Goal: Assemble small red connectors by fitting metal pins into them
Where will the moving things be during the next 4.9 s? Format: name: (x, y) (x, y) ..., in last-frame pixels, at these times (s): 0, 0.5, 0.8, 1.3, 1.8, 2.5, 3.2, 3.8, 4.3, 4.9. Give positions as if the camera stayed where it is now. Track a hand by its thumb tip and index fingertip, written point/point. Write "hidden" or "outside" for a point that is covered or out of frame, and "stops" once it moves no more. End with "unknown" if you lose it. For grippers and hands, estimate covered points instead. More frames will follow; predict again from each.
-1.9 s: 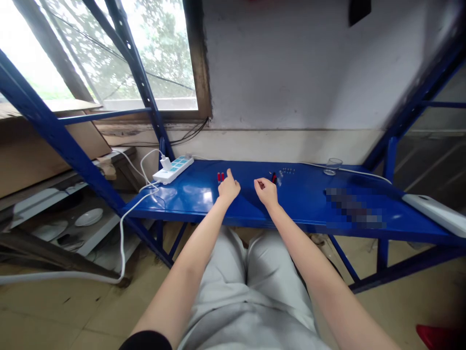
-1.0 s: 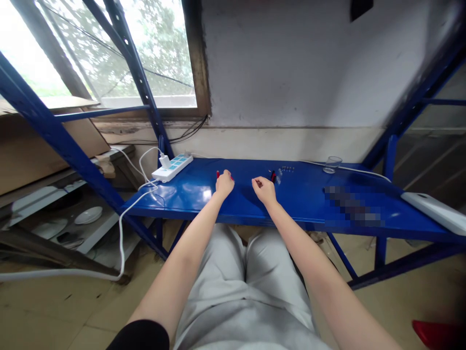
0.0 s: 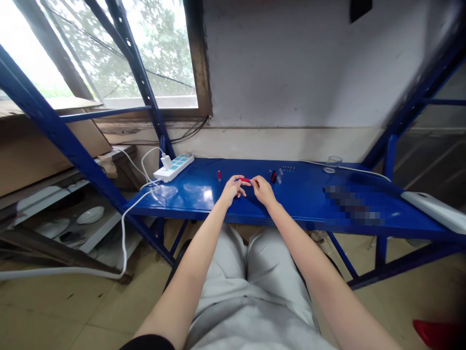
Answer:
red connector sleeve: (244, 180) (243, 180) (243, 180) (242, 181) (236, 178) (244, 183) (245, 186) (254, 179) (279, 181) (275, 179)
left hand: (242, 179)/(244, 178) (241, 179)/(242, 177) (241, 180)/(243, 178) (240, 180)/(241, 177) (234, 176)/(235, 176) (246, 182)/(245, 182) (246, 183)/(243, 184) (237, 180)/(236, 181) (240, 181)/(238, 183) (240, 182)/(239, 184)
right hand: (252, 180)/(252, 184) (252, 182)/(251, 181) (250, 183)/(249, 183) (249, 184)/(249, 184) (251, 183)/(250, 183) (247, 187)/(246, 187) (245, 190)/(244, 190) (253, 181)/(253, 182) (277, 184)/(279, 184) (275, 182)/(277, 182)

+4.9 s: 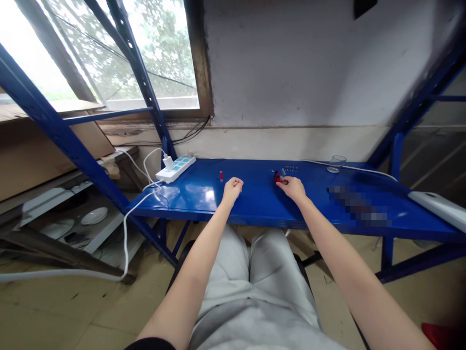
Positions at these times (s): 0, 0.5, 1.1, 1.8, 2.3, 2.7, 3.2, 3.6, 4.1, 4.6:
red connector sleeve: (221, 174) (221, 174) (221, 174) (221, 174) (221, 174) (224, 175) (228, 176) (231, 176) (245, 181) (248, 184)
translucent connector insert: (221, 179) (221, 179) (221, 179) (221, 179) (221, 179) (225, 179) (230, 179) (233, 179) (250, 181) hidden
left hand: (242, 183)/(241, 185) (243, 183)/(242, 185) (243, 183)/(242, 185) (243, 183)/(243, 185) (242, 180)/(242, 183) (224, 164)/(223, 157) (226, 174)/(225, 169) (229, 174)/(232, 176) (242, 178)/(243, 179) (247, 180)/(245, 182)
right hand: (278, 183)/(280, 183) (283, 185)/(282, 185) (282, 185)/(284, 186) (280, 176)/(277, 178) (256, 180)/(253, 181) (256, 181)/(253, 184) (256, 183)/(253, 186) (256, 183)/(253, 186) (253, 182)/(252, 185) (253, 182)/(254, 188)

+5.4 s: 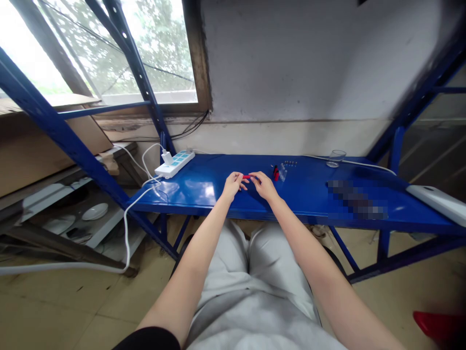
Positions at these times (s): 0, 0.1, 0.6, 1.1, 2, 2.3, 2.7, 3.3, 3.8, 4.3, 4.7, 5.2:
red connector sleeve: (246, 177) (246, 178) (248, 178) (247, 180) (272, 177) (278, 179) (277, 179) (277, 180) (277, 180) (265, 176) (256, 173) (240, 171)
translucent connector insert: hidden hidden (245, 173) (247, 176) hidden hidden hidden (282, 178) (283, 180) (284, 179) (284, 179) (257, 163)
left hand: (244, 173)/(243, 177) (242, 172)/(242, 176) (247, 174)/(246, 178) (245, 176)/(246, 179) (241, 175)/(243, 178) (242, 175)/(243, 177) (242, 175)/(243, 177) (244, 176)/(245, 179) (269, 188)/(276, 175) (274, 181)/(279, 176) (254, 174)/(254, 173) (236, 172)/(237, 171)
right hand: (252, 178)/(249, 176) (252, 178)/(248, 177) (252, 177)/(249, 176) (247, 183)/(247, 182) (269, 180)/(272, 180) (278, 182)/(279, 183) (277, 182)/(279, 182) (281, 183)/(285, 185) (283, 184)/(286, 184) (283, 184)/(286, 184) (285, 183)/(285, 185) (257, 169)/(258, 169)

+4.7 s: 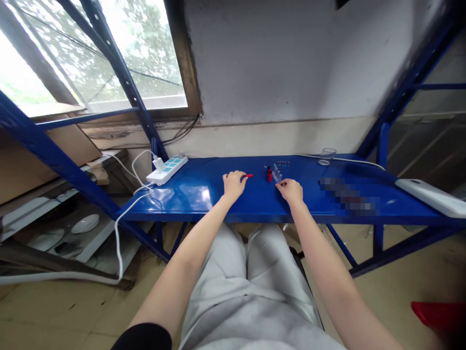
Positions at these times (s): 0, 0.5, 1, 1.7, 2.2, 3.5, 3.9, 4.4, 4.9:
red connector sleeve: (248, 176) (232, 174) (233, 175) (234, 176) (236, 176) (234, 179) (225, 175) (211, 173) (213, 174)
translucent connector insert: (277, 180) (249, 165) (241, 178) (242, 179) (241, 180) (238, 182) hidden hidden hidden
left hand: (247, 177)/(247, 176) (228, 176)/(229, 175) (228, 176)/(229, 175) (228, 177)/(229, 176) (231, 178)/(233, 172) (238, 182)/(237, 183) (231, 178)/(230, 181) (213, 178)/(212, 180) (215, 179)/(213, 181)
right hand: (278, 184)/(278, 186) (249, 171)/(250, 172) (245, 182)/(246, 182) (245, 183)/(245, 184) (245, 184)/(245, 183) (240, 185)/(239, 184) stops

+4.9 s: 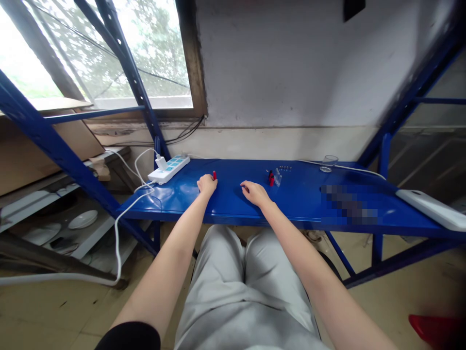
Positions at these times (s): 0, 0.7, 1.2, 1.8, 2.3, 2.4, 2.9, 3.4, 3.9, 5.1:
red connector sleeve: (272, 182) (272, 182) (272, 182) (271, 181) (263, 183) (258, 181) (251, 179) (246, 178) (246, 178) (251, 180)
translucent connector insert: (277, 182) (277, 182) (277, 182) (277, 182) (279, 181) (278, 181) (278, 180) (273, 176) (253, 179) hidden
left hand: (217, 180)/(215, 182) (219, 178)/(218, 180) (263, 196)/(268, 184) (271, 186)/(270, 181) (261, 181)/(259, 182) (256, 180)/(255, 180) (247, 180)/(247, 180) (243, 180)/(243, 180) (242, 180)/(242, 180) (247, 182)/(252, 178)
right hand: (244, 188)/(240, 186) (254, 177)/(252, 174) (291, 179)/(290, 176) (282, 186)/(282, 185) (278, 185)/(281, 185) (278, 185)/(280, 185) (278, 185)/(279, 186) (271, 181)/(271, 182) (256, 184)/(256, 183) (257, 186)/(257, 185)

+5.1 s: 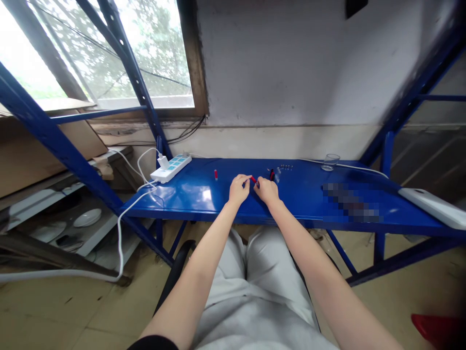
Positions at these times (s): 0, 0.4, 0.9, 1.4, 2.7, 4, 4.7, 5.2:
red connector sleeve: (253, 179) (253, 181) (251, 181) (251, 182) (222, 174) stops
left hand: (248, 180)/(254, 177) (249, 181)/(251, 180) (251, 182)/(251, 179) (251, 184)/(252, 183) (219, 172)/(221, 171) stops

